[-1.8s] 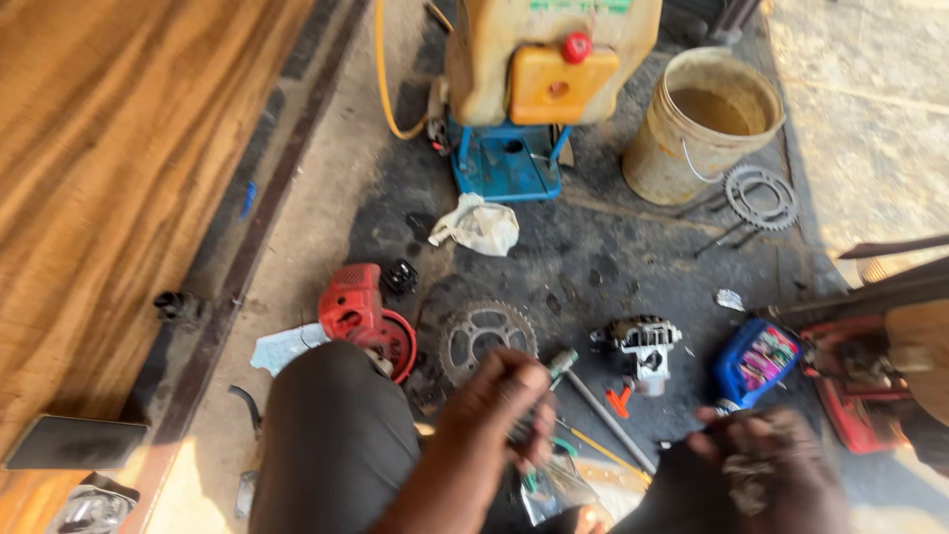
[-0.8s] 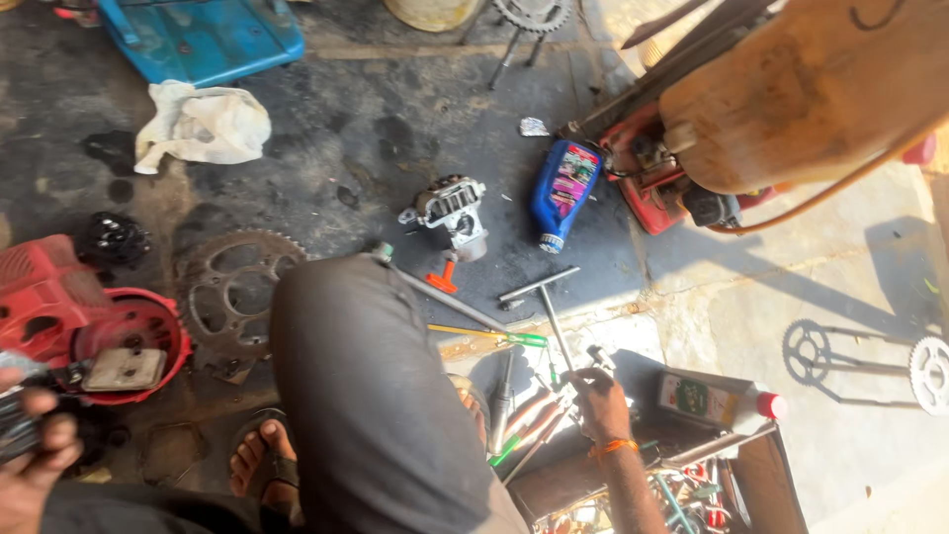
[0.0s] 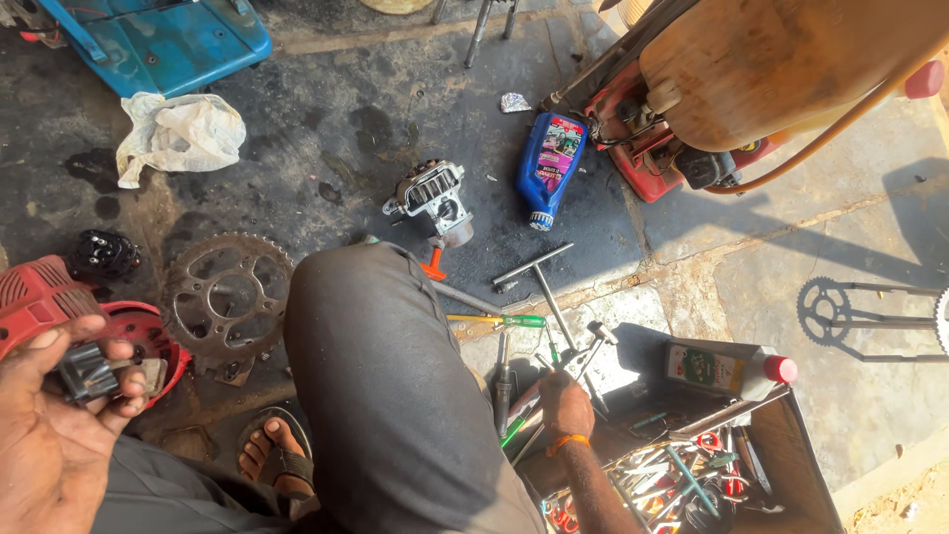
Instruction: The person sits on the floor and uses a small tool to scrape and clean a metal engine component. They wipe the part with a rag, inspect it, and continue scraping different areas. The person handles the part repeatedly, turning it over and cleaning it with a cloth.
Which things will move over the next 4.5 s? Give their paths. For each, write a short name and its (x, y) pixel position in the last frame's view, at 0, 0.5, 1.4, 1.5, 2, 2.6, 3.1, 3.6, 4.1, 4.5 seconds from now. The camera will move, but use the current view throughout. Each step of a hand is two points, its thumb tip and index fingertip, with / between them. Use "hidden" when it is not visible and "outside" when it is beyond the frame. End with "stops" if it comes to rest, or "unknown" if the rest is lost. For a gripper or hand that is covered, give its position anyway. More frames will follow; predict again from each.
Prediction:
small black engine part: (86, 372) (93, 387) (272, 375) (282, 373) (295, 382) (299, 386) (293, 387) (301, 387) (293, 394) (287, 402)
dirty brown rag: hidden hidden hidden hidden hidden (445, 389) (454, 369) (449, 380) (444, 392) (442, 391)
green-handled screwdriver: (515, 430) (523, 419) (357, 387) (347, 381) (359, 390) (375, 387) (382, 377) (372, 397) (379, 395) (379, 404)
left hand: (48, 338)/(94, 339) (54, 355)/(94, 352) (246, 340)/(297, 338) (257, 335)/(308, 338) (268, 335)/(323, 340) (280, 342)/(335, 342) (271, 345)/(329, 342) (274, 343)/(332, 341) (273, 352)/(329, 342) (266, 355)/(329, 349)
right hand: (538, 373)/(545, 368) (549, 343)/(561, 344) (369, 418)/(349, 371) (359, 410)/(338, 359) (371, 414)/(351, 371) (392, 410)/(371, 368) (399, 395)/(387, 364) (381, 421)/(355, 378) (388, 415)/(375, 382) (391, 427)/(368, 399)

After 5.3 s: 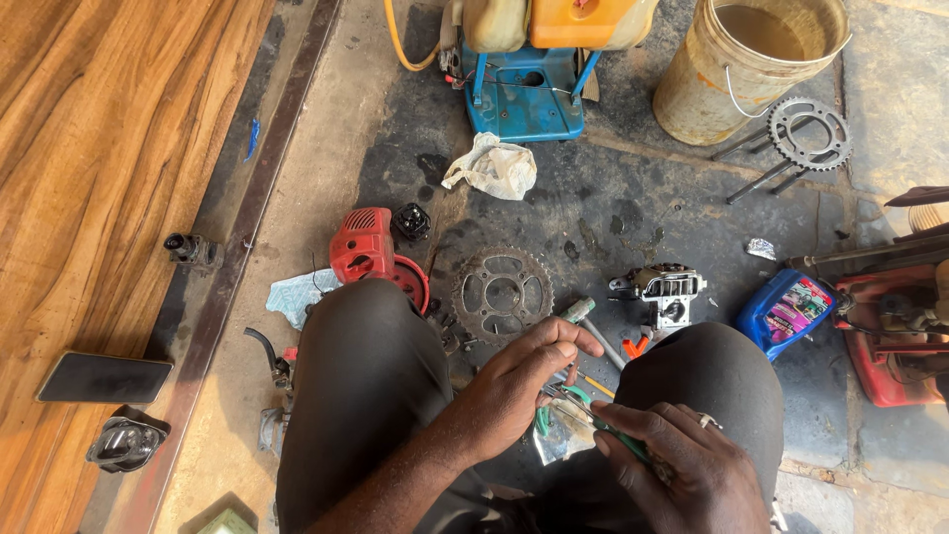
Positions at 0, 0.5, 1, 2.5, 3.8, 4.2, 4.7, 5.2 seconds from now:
small black engine part: (553, 384) (551, 378) (548, 371) (541, 361) hidden hidden (531, 378) hidden
dirty brown rag: (669, 462) (669, 467) hidden (563, 415) (546, 387) (558, 402) (531, 443) (564, 398)
left hand: (563, 351)/(595, 358) (553, 342)/(594, 356) (539, 324)/(616, 336) (549, 361)/(571, 335) (520, 337)/(575, 332) (525, 335)/(584, 342) (509, 330)/(563, 342) (524, 350)/(560, 331)
right hand: (601, 448)/(599, 404) (609, 468)/(597, 433) (824, 378)/(840, 370) (548, 430)/(562, 395) (551, 427)/(561, 407) (565, 423)/(574, 388) (546, 441)/(537, 432) (552, 403)/(554, 373)

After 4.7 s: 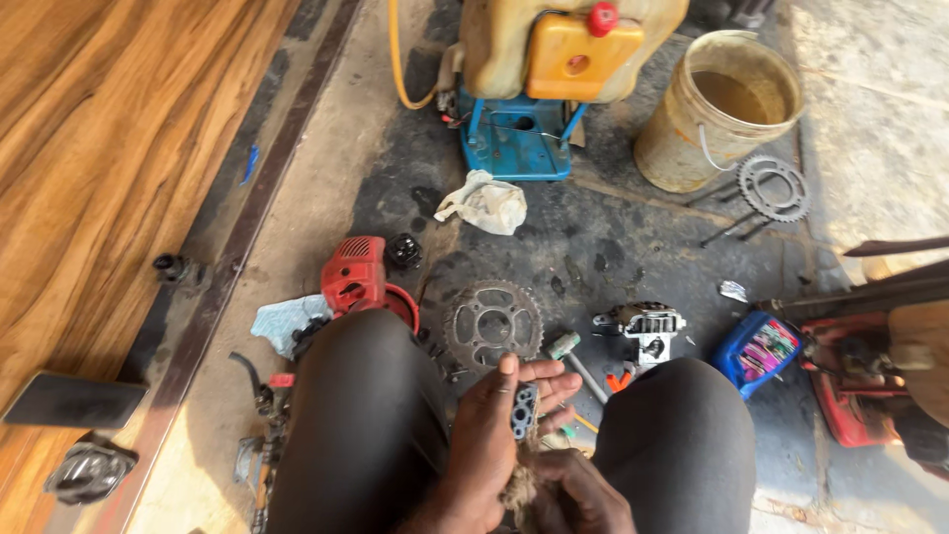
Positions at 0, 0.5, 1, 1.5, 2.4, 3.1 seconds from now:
dirty brown rag: (522, 478) (555, 432) (539, 409) (523, 455) (619, 392) (549, 423)
left hand: (504, 363)/(555, 377) (517, 383)/(549, 365) (514, 383)/(552, 380) (587, 424)/(592, 410) (526, 384)/(567, 374) (518, 362)/(558, 354)
right hand: (536, 476)/(528, 466) (543, 437)/(545, 407) (543, 459)/(553, 422) (555, 462)/(551, 443) (621, 421)/(623, 387) (551, 449)/(568, 421)

